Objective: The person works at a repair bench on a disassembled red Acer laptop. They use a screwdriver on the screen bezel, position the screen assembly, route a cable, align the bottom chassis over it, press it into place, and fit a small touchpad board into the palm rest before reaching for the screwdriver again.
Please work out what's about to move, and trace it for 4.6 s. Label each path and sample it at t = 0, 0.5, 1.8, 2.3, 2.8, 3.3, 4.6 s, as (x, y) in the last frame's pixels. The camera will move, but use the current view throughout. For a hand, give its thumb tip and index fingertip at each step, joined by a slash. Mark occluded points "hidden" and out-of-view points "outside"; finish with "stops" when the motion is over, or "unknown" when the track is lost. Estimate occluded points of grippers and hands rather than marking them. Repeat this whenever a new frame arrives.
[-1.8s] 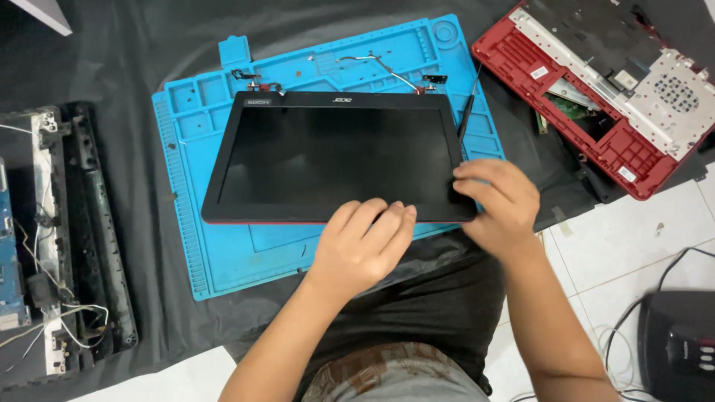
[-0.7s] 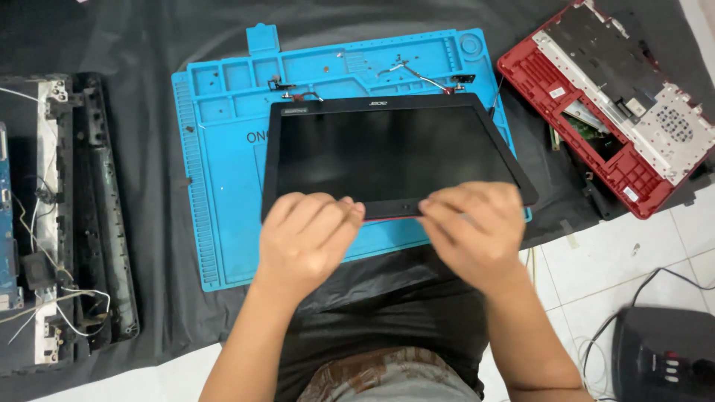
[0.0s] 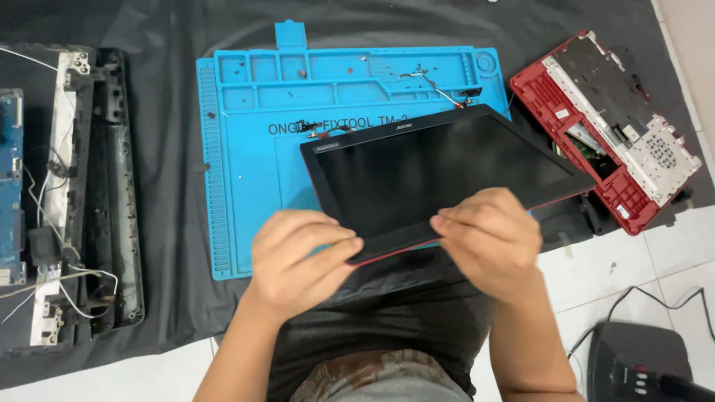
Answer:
black Acer laptop screen assembly: (436, 179) (447, 201) (466, 204) (442, 242) (495, 245) (463, 233) (356, 221)
left hand: (363, 254)/(359, 245) (354, 226)/(352, 213) (361, 226)/(368, 216) (320, 274)/(273, 238) (397, 245)/(406, 233) (378, 251)/(384, 245) (274, 274)/(264, 241)
right hand: (431, 227)/(439, 224) (467, 259)/(469, 249) (481, 281)/(487, 282) (534, 291)/(537, 296) (601, 303)/(619, 297) (588, 292)/(609, 267) (406, 250)/(400, 237)

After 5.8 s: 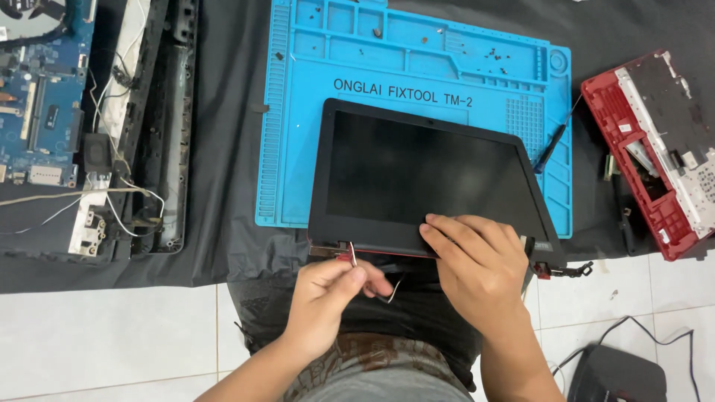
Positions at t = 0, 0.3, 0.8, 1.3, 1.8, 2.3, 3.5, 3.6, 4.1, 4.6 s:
black Acer laptop screen assembly: (428, 179) (430, 177) (428, 178) (426, 177) (422, 178) (423, 176) (434, 169) (436, 169) (444, 180) (457, 201)
thin black and white antenna cable: (360, 274) (354, 283) (353, 286) (349, 286) (345, 290) (354, 283) (346, 250) (350, 256) stops
left hand: (360, 270)/(379, 279) (344, 273)/(365, 289) (350, 273)/(368, 280) (344, 279)/(359, 285) (340, 277)/(354, 290) (350, 276)/(358, 292) (360, 246)/(349, 247) (357, 240)/(339, 236) (340, 233)/(348, 227) (397, 287)/(395, 290)
right hand: (442, 244)/(427, 225) (442, 245)/(428, 225) (440, 243)/(426, 225) (439, 244)/(423, 224) (436, 244)/(422, 224) (435, 242)/(421, 223) (445, 215)/(437, 209) (445, 214)/(439, 206) (452, 242)/(449, 227) (485, 274)/(447, 249)

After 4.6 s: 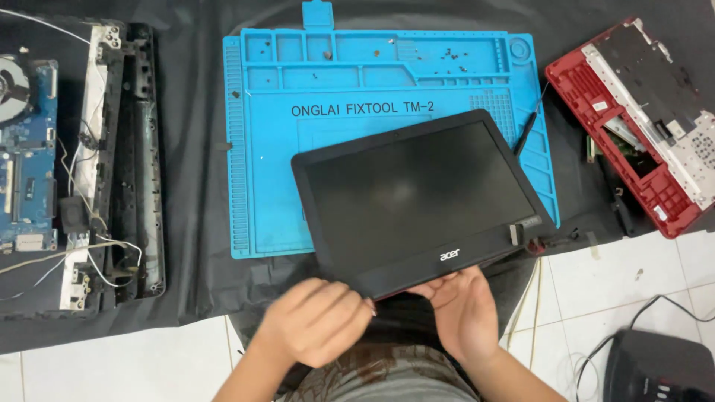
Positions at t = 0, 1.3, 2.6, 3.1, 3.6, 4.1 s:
black Acer laptop screen assembly: (418, 203) (389, 149) (405, 171) (415, 219) (377, 202) (379, 176)
left hand: (365, 298)/(361, 301) (306, 222)/(304, 189) (365, 281)/(339, 247) (298, 281)/(336, 251) (373, 270)/(373, 251) (394, 237)/(398, 225)
right hand: (461, 272)/(425, 250) (433, 254)/(424, 223) (509, 272)/(535, 222) (492, 208)/(472, 185) (630, 172)/(610, 150) (609, 208)/(642, 191)

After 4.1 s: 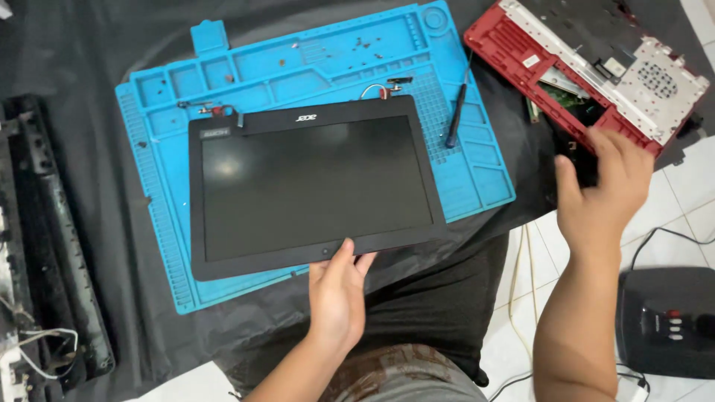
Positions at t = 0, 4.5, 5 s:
black Acer laptop screen assembly: (315, 184) (337, 150) (337, 150)
red laptop palm rest chassis: (590, 69) (417, 222) (392, 237)
left hand: (345, 243)/(348, 230) (286, 332)/(283, 324) (272, 318)/(283, 284)
right hand: (562, 162)/(589, 139) (407, 310)/(430, 283) (371, 346)/(396, 305)

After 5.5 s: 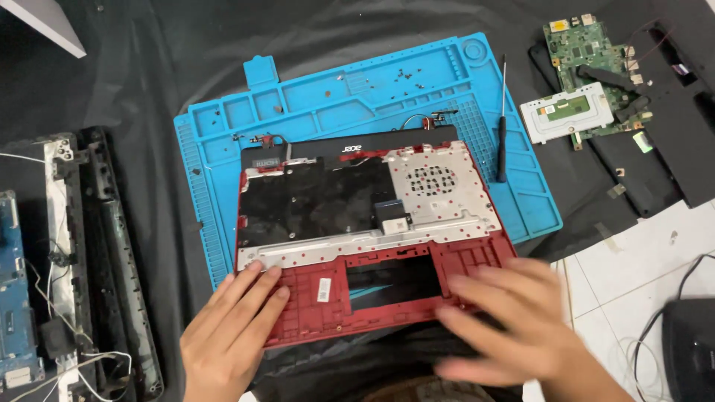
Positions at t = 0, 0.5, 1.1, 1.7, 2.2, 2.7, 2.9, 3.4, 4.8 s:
thin black and white antenna cable: (410, 119) (402, 118) (395, 117) (397, 116) (404, 106) (403, 96) (398, 95) (399, 73) (381, 126)
left hand: (270, 309)/(281, 285) (256, 309)/(263, 287) (263, 312)/(268, 286) (262, 308)/(271, 287) (265, 315)/(275, 296) stops
right hand: (438, 354)/(449, 308) (422, 115)/(418, 103) (411, 119)/(404, 115) (405, 119)/(404, 117) (401, 128)/(400, 115) (402, 95)/(408, 96) (403, 116)/(397, 98) (399, 74)/(402, 67) (402, 128)/(413, 111)

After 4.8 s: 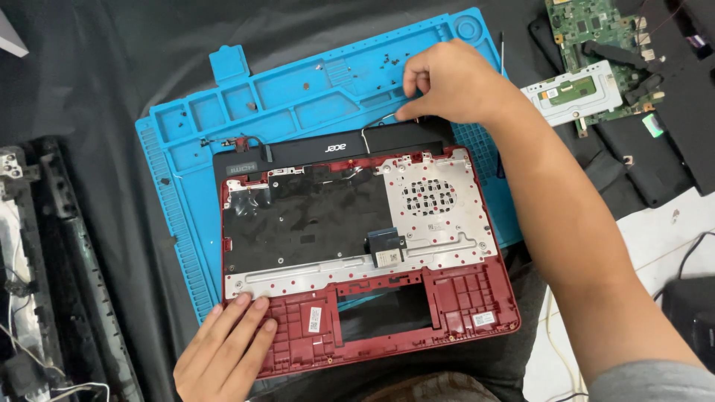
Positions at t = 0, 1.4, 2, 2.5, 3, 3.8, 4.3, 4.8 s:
red laptop palm rest chassis: (362, 256) (334, 184) (313, 146) (343, 237) (342, 231) (331, 236) (338, 230) (334, 229)
thin black and white antenna cable: (382, 118) hidden hidden (355, 135) stops
left hand: (259, 341)/(268, 315) (189, 228)/(173, 204) (151, 196)/(119, 171) (210, 305)/(203, 282) (270, 342)/(248, 296) (259, 277)/(236, 238) (241, 202)/(221, 163) (257, 206)/(231, 163)
right hand: (404, 118)/(418, 99) (484, 167)/(490, 159) (503, 105)/(507, 78) (484, 257)/(473, 244) (441, 290)/(433, 263) (427, 283)/(412, 251) (255, 174)/(243, 151) (260, 160)/(247, 152)

